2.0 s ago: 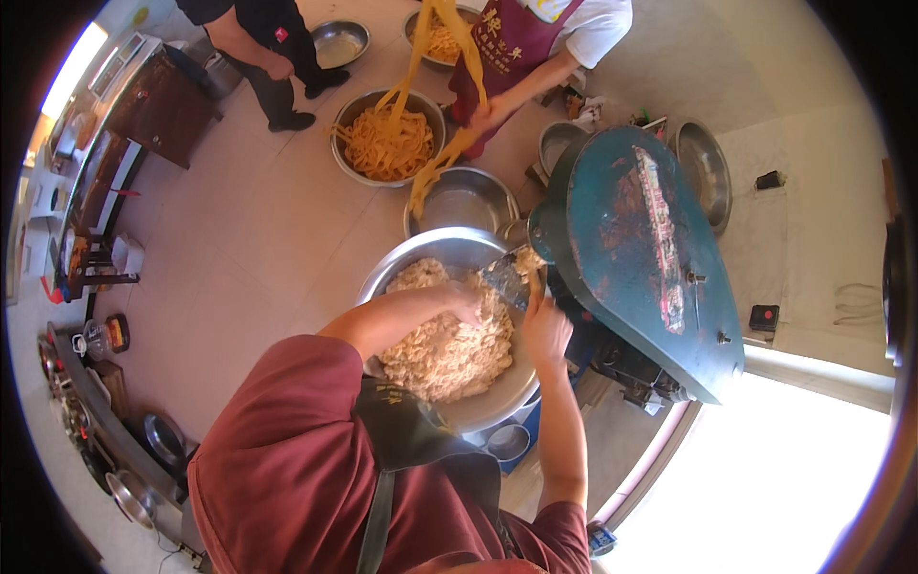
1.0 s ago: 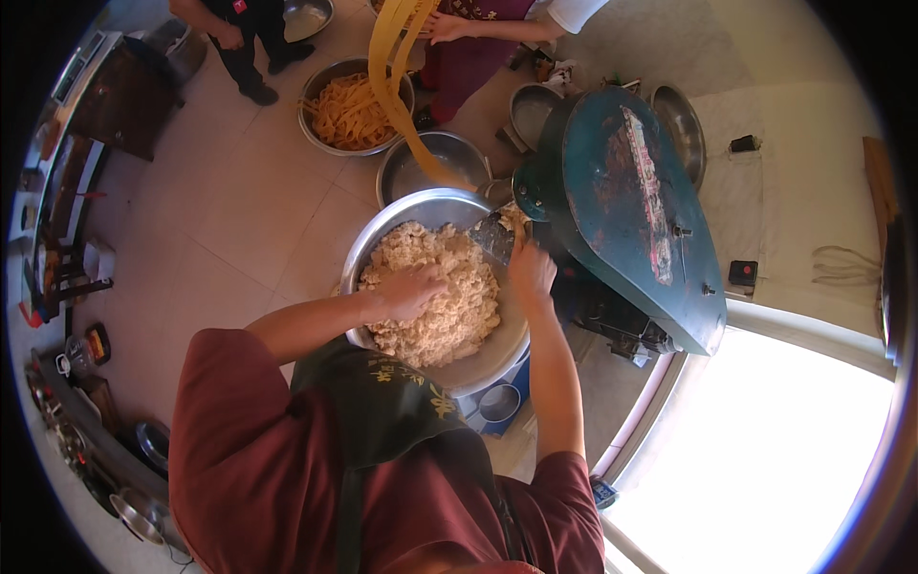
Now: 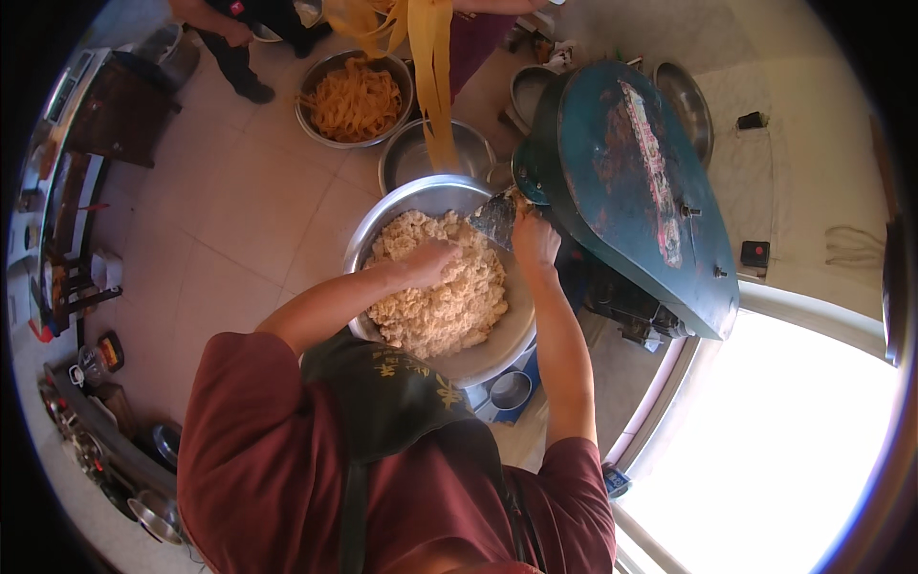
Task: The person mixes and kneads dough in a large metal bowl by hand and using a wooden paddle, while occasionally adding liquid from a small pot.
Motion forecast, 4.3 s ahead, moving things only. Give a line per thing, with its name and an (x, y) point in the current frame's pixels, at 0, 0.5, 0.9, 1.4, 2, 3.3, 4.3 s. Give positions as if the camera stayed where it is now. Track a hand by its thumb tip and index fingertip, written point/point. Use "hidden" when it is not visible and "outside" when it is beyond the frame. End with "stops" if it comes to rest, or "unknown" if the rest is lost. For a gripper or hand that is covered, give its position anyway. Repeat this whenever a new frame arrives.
wooden stick paddle: (519, 204) (526, 221) (515, 202) (530, 220) (513, 226) (512, 226) (504, 217)
left hand: (440, 274)/(455, 256) (458, 267)/(456, 229) (439, 282)/(459, 249) (490, 230)/(502, 198) (450, 258)/(471, 247) (446, 301)/(453, 267) (419, 276)/(429, 257)
right hand: (516, 216)/(527, 222) (523, 224)/(535, 234) (508, 215)/(520, 219) (530, 231)/(536, 242) (516, 233)/(522, 247) (516, 231)/(524, 224) (515, 219)/(521, 202)

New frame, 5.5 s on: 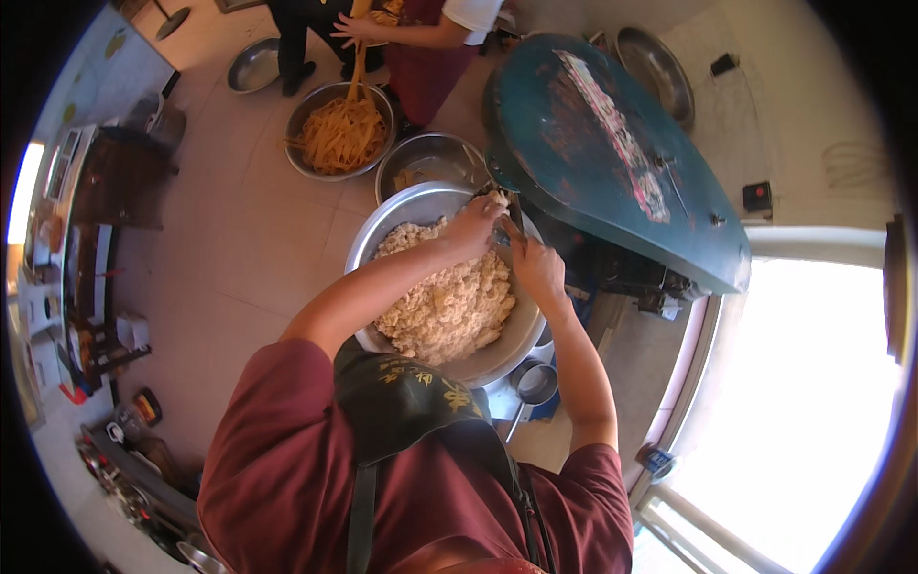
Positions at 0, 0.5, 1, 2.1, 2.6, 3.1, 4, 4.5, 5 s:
wooden stick paddle: (509, 227) (523, 275) (511, 295) (509, 293) (516, 343) (514, 337) (513, 344) (503, 333) (526, 330)
crumbly dough mass: (445, 297) (440, 294) (436, 295) (442, 298) (454, 300) (460, 305) (468, 301) (453, 300) (459, 300)
left hand: (487, 235)/(500, 207) (384, 286)/(366, 281) (411, 224)/(415, 235) (397, 320)/(407, 298) (410, 246)/(402, 248) (475, 250)/(452, 247) (439, 343)/(464, 316) (465, 247)/(451, 241) (422, 342)/(460, 321)
right hand: (513, 235)/(519, 239) (537, 285)/(539, 278) (518, 308)/(522, 301) (520, 305)/(524, 302) (514, 364)/(516, 364) (518, 354)/(518, 352) (517, 359)/(517, 359) (504, 351)/(506, 349) (528, 346)/(537, 339)

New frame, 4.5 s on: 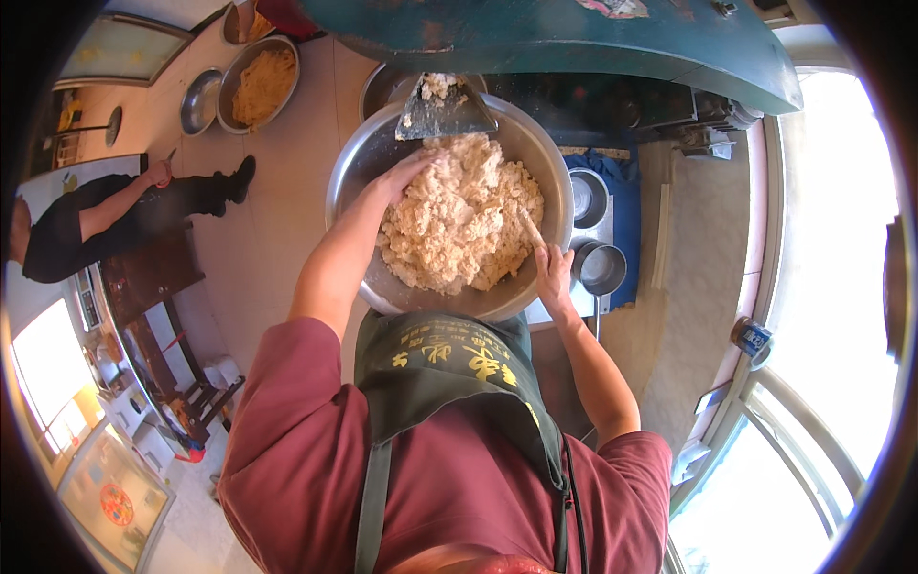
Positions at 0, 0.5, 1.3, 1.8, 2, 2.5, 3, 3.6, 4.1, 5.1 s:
wooden stick paddle: (532, 231) (545, 222) (445, 85) (470, 107) (447, 99) (456, 92) (469, 118) (450, 87) (476, 98) (460, 96)
left hand: (443, 155)/(436, 155) (439, 275)/(468, 237) (425, 242)/(446, 212) (489, 196)/(500, 160) (454, 222)/(479, 196) (456, 207)/(455, 169) (519, 212)/(526, 176) (456, 215)/(456, 178) (455, 152)/(431, 109) (448, 159)/(444, 119)
right hand: (539, 251)/(543, 247) (553, 241)/(562, 229) (451, 99)/(469, 102) (476, 125)/(498, 128) (454, 115)/(476, 119) (466, 104)/(478, 104) (475, 124)/(497, 130) (453, 100)/(477, 107) (490, 108)/(507, 114) (464, 102)/(483, 97)

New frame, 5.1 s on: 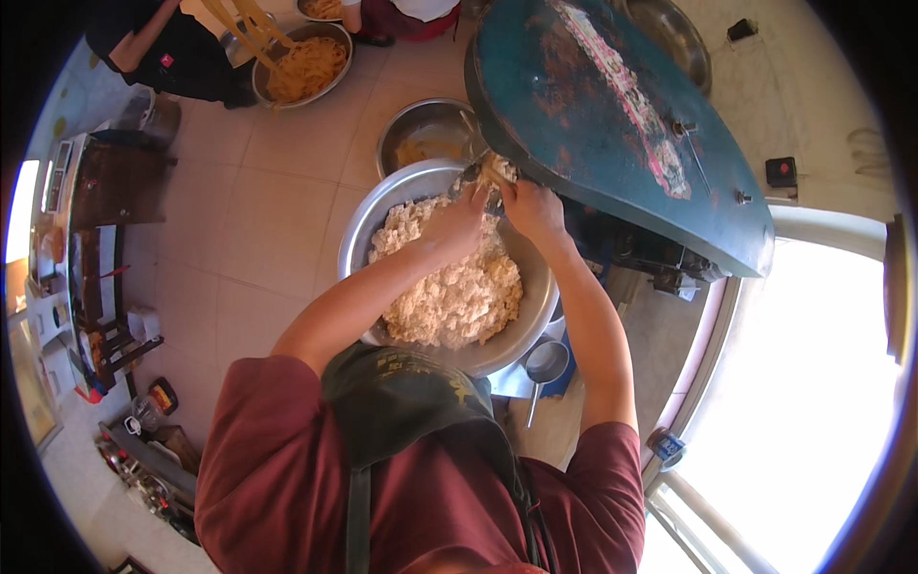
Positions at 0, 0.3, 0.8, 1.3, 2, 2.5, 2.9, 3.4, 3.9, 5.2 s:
wooden stick paddle: (501, 179) (504, 172) (500, 192) (500, 177) (493, 176) (485, 169) (496, 172) (509, 184) (496, 178) (506, 185)
left hand: (468, 230)/(478, 193) (436, 252)/(452, 228) (461, 262)/(485, 237) (459, 292)/(468, 281) (448, 270)/(473, 251) (461, 292)/(474, 287) (452, 289)/(460, 272) (449, 275)/(449, 257) (452, 296)/(467, 279) (411, 247)/(396, 220)
right hand: (503, 187)/(518, 188) (508, 176)/(521, 173) (499, 198)/(513, 207) (499, 181)/(512, 193) (488, 192)/(504, 198) (488, 186)/(487, 171) (496, 189)/(504, 175) (504, 202)/(511, 196) (499, 195)/(496, 179) (508, 201)/(524, 204)

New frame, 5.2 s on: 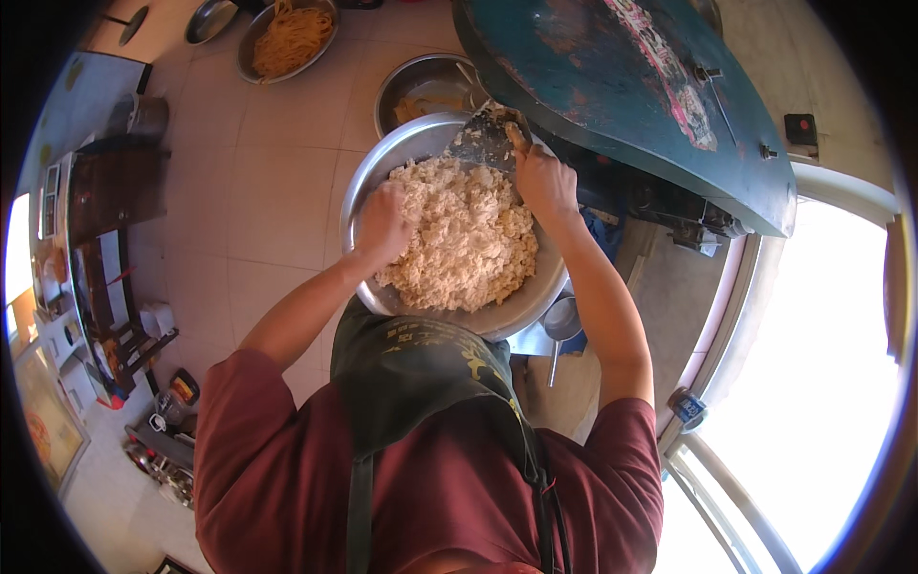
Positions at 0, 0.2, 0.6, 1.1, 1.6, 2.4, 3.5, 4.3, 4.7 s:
wooden stick paddle: (516, 138) (521, 154) (506, 129) (506, 126) (494, 121) (511, 138) (504, 124) (502, 116) (517, 125)
left hand: (418, 209)/(401, 182) (420, 173)/(415, 187) (454, 254)/(477, 236) (481, 210)/(497, 186) (455, 222)/(482, 206) (473, 208)/(485, 165) (444, 226)/(455, 205) (464, 230)/(474, 196) (492, 184)/(494, 141)
right hand: (520, 155)/(537, 158) (528, 172)/(542, 179) (515, 132)/(523, 132) (507, 147)/(516, 151) (493, 128)/(510, 125) (514, 151)/(528, 161) (508, 132)/(527, 138) (504, 132)/(508, 117) (518, 128)/(535, 142)

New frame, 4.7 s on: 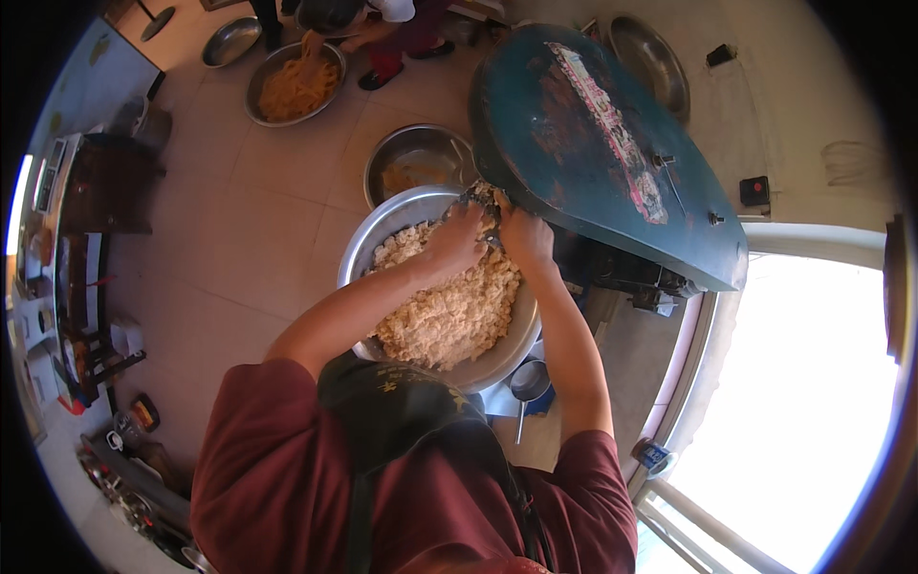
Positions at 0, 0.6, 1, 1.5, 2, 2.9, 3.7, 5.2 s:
wooden stick paddle: (502, 202) (495, 220) (501, 214) (504, 205) (480, 214) (493, 210) (489, 202) (500, 208)
left hand: (476, 253)/(481, 214) (406, 272)/(415, 242) (434, 240)/(436, 240) (424, 305)/(445, 280) (465, 271)/(469, 259) (430, 268)/(442, 252) (436, 293)/(452, 276) (475, 262)/(470, 237)
right hand: (503, 205)/(516, 218) (500, 229)/(511, 232) (502, 226)/(515, 233) (502, 203)/(516, 205) (486, 222)/(498, 230) (493, 209)/(497, 183) (487, 205)/(501, 216) (499, 206)/(511, 218)

